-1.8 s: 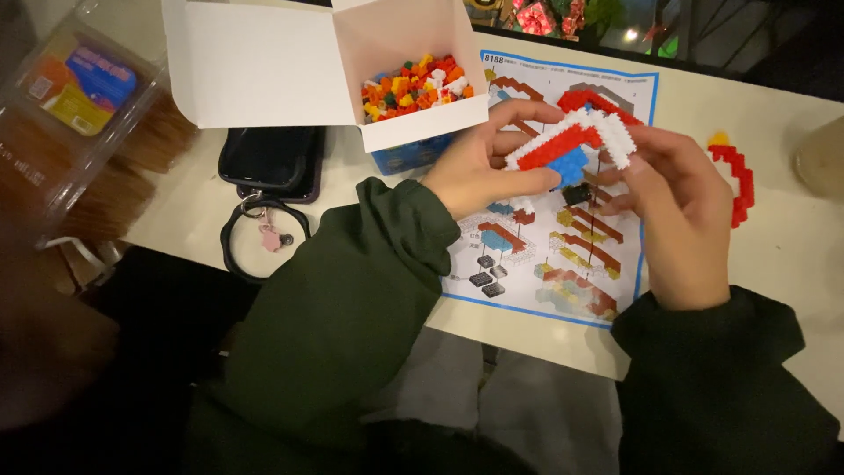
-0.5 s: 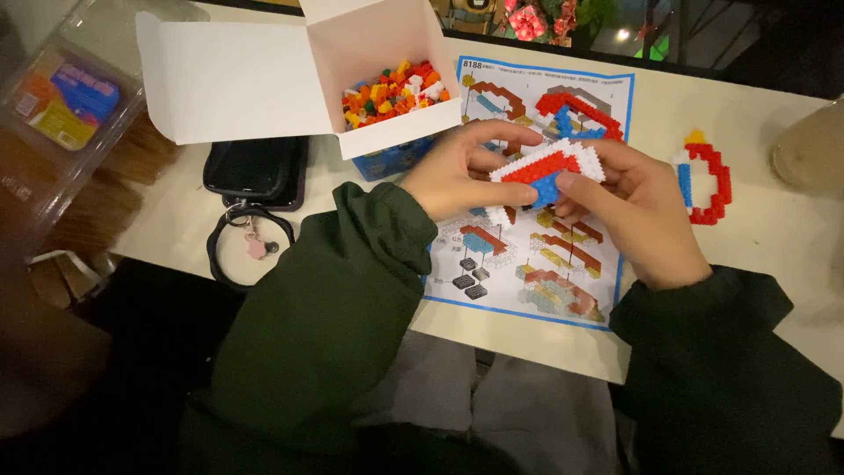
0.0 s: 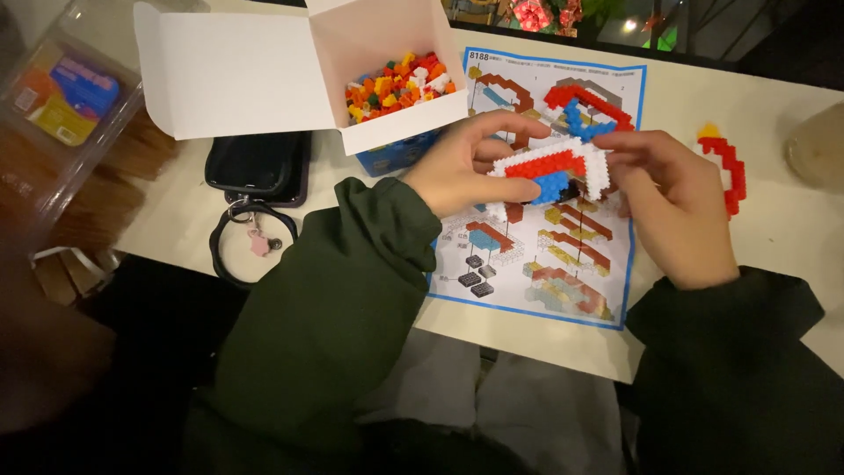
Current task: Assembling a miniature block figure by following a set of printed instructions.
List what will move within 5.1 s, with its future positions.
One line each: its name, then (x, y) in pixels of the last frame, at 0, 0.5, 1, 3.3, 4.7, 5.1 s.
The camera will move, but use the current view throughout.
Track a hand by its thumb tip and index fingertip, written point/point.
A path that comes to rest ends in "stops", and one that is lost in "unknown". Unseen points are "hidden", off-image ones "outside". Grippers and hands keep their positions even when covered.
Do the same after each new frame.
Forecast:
white, red and blue block assembly: (550, 172) (526, 199) (518, 204) hidden (518, 196) (518, 196)
open blue cardboard box of blocks: (398, 95) (398, 95) (398, 95) (443, 149) (387, 105) (381, 96)
left hand: (537, 193)/(546, 138) (520, 211)/(538, 166) (500, 217)/(490, 186) outside (64, 345)/(73, 358) (49, 324)/(49, 318)
right hand: (629, 163)/(599, 143) (645, 169)/(610, 144) (607, 161)/(596, 145) (605, 163)/(588, 149) (596, 162)/(581, 151) (565, 168)/(560, 154)

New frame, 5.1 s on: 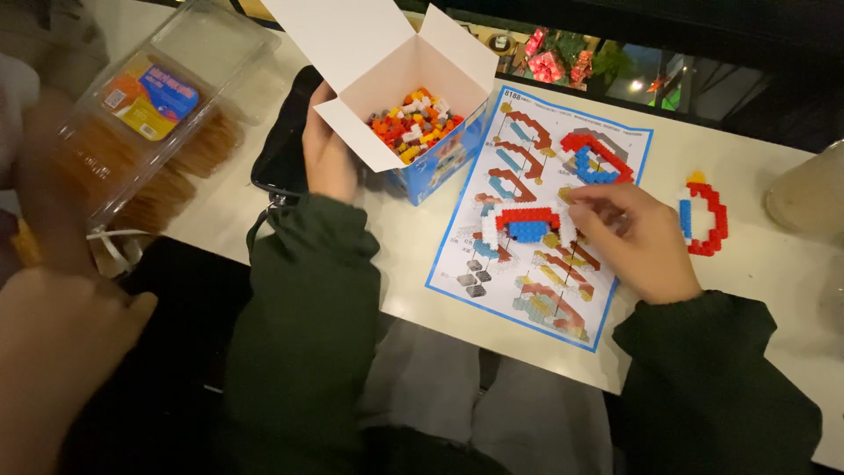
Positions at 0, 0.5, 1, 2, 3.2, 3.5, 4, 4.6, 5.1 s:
white, red and blue block assembly: (527, 224) (527, 224) (536, 226) (516, 153) (546, 190) (546, 191) stops
small black block piece: hidden hidden hidden (524, 233) (557, 210) (557, 212) (559, 211) (571, 201) (569, 204)
left hand: (112, 297)/(114, 291) (531, 251)/(544, 186) (516, 248)/(541, 196) (498, 155)/(536, 140) (538, 206)/(543, 168) (539, 205)/(546, 171) (541, 200)/(548, 172) (544, 200)/(548, 178) (546, 209)/(546, 172)
right hand: (574, 207)/(569, 194) (582, 199)/(574, 189) (594, 201)/(584, 187) (562, 236)/(565, 203) (554, 227)/(562, 191) (551, 230)/(561, 194) (553, 230)/(560, 192) (565, 215)/(575, 175) (562, 224)/(572, 184)

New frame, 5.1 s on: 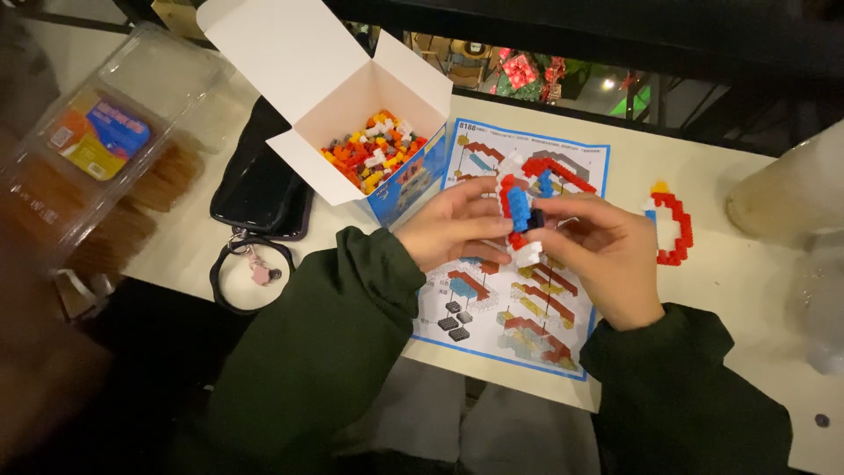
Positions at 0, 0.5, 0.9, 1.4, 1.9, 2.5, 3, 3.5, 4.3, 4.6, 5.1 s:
white, red and blue block assembly: (517, 211) (513, 215) (515, 214) (509, 213) (490, 207) (505, 209) (497, 207) (491, 205) (505, 217) stops
small black block piece: (535, 219) (530, 226) (535, 225) (526, 227) (500, 232) hidden hidden (508, 222) hidden hidden hidden
small black block piece: (549, 239) (549, 239) (549, 239) (549, 239) (549, 239) (549, 239) (549, 239) (548, 230) (528, 224) (528, 218) (528, 216)
left hand: (511, 227)/(512, 187) (510, 234)/(519, 181) (504, 231)/(512, 183) (507, 228)/(515, 186) (493, 226)/(490, 176) (500, 237)/(503, 179) (495, 224)/(495, 175) (482, 217)/(481, 158) (501, 231)/(520, 162) (502, 234)/(523, 164) (505, 239)/(527, 167)
right hand: (529, 240)/(536, 200) (528, 247)/(534, 209) (528, 249)/(535, 206) (515, 245)/(538, 207) (559, 228)/(548, 192) (517, 245)/(522, 220) (559, 212)/(546, 198) (549, 248)/(552, 221) (534, 233)/(528, 200) (534, 232)/(533, 202) (526, 238)/(538, 193)

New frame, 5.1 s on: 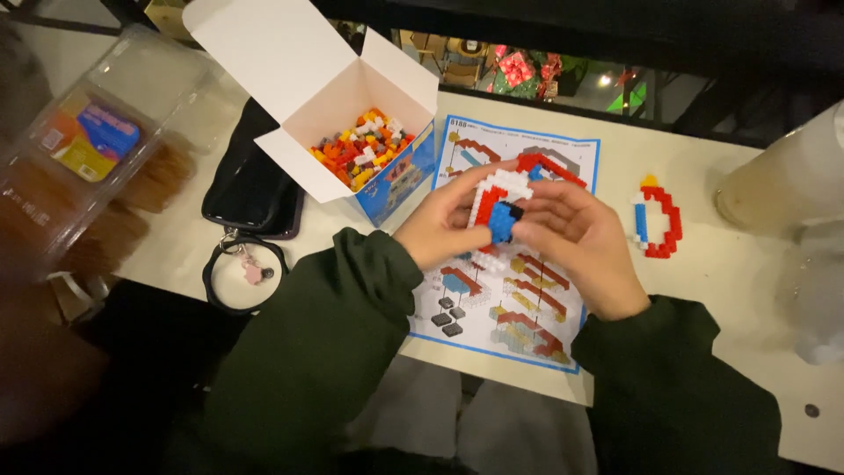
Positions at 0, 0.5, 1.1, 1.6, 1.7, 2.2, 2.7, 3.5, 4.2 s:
left hand: (495, 235)/(515, 162) (490, 247)/(507, 193) (494, 241)/(506, 201) (492, 238)/(510, 202) (492, 233)/(509, 198) (496, 240)/(504, 199) (494, 245)/(506, 197) stops
right hand: (515, 233)/(527, 188) (503, 238)/(521, 186) (505, 234)/(536, 194) (521, 219)/(531, 188) (522, 218)/(533, 189) (506, 238)/(524, 195) (506, 238)/(537, 205) (507, 231)/(542, 198) (503, 231)/(525, 204)

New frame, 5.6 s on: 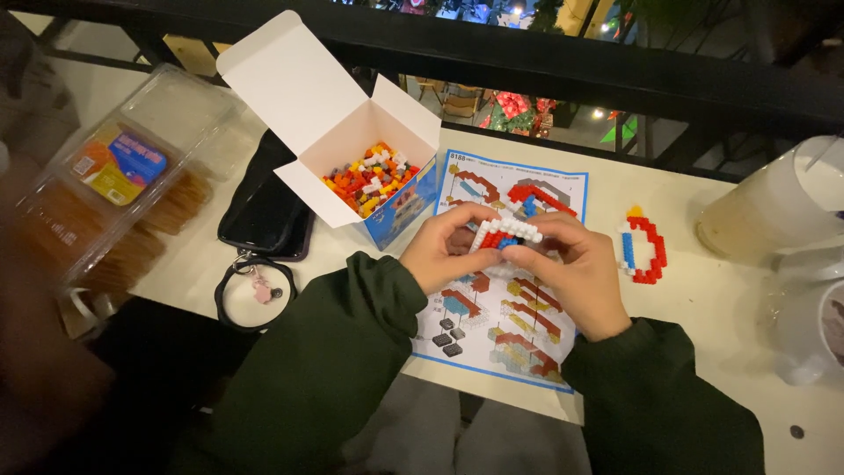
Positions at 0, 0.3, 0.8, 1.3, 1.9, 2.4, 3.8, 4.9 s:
white, red and blue block assembly: (502, 237) (502, 235) (500, 236) (500, 234) (501, 237) (500, 235) (493, 230) (475, 230)
small black block piece: hidden hidden hidden (516, 231) (515, 229) (513, 232) (506, 219) (491, 219)
left hand: (501, 258)/(503, 219) (500, 257)/(503, 221) (497, 256)/(501, 222) (499, 247)/(501, 217) (501, 247)/(503, 220) (501, 249)/(503, 219) (491, 239)/(498, 215) (475, 230)/(486, 222)
right hand: (504, 255)/(517, 234) (500, 255)/(511, 233) (501, 253)/(511, 230) (507, 250)/(513, 229) (523, 239)/(514, 234) (517, 239)/(513, 240) (507, 252)/(517, 214) (604, 284)/(595, 277)

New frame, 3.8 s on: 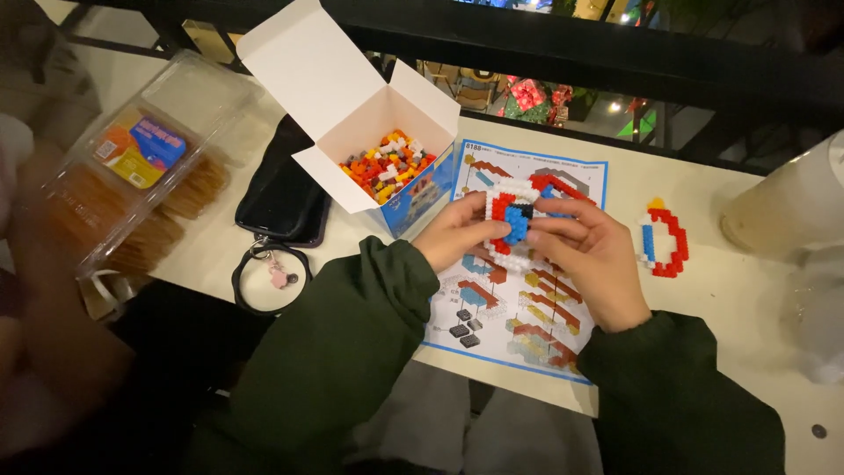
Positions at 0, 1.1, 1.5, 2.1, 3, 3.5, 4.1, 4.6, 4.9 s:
white, red and blue block assembly: (510, 220) (491, 221) (490, 224) (496, 218) (506, 222) (501, 223) (495, 220) stops
small black block piece: (525, 210) (508, 211) (505, 214) (513, 211) (521, 218) (514, 218) (509, 212) stops
left hand: (508, 230)/(516, 206) (492, 221)/(502, 213) (482, 234)/(495, 215) (497, 228)/(507, 203) (509, 243)/(510, 210) (506, 242)/(507, 207) (483, 234)/(487, 201) stops
right hand: (525, 243)/(536, 205) (630, 275)/(621, 267) (624, 273)/(622, 253) (517, 224)/(511, 208) (515, 237)/(520, 218) (527, 225)/(531, 199) (614, 201)/(594, 185) (687, 185)/(619, 172) (692, 186)/(622, 170)

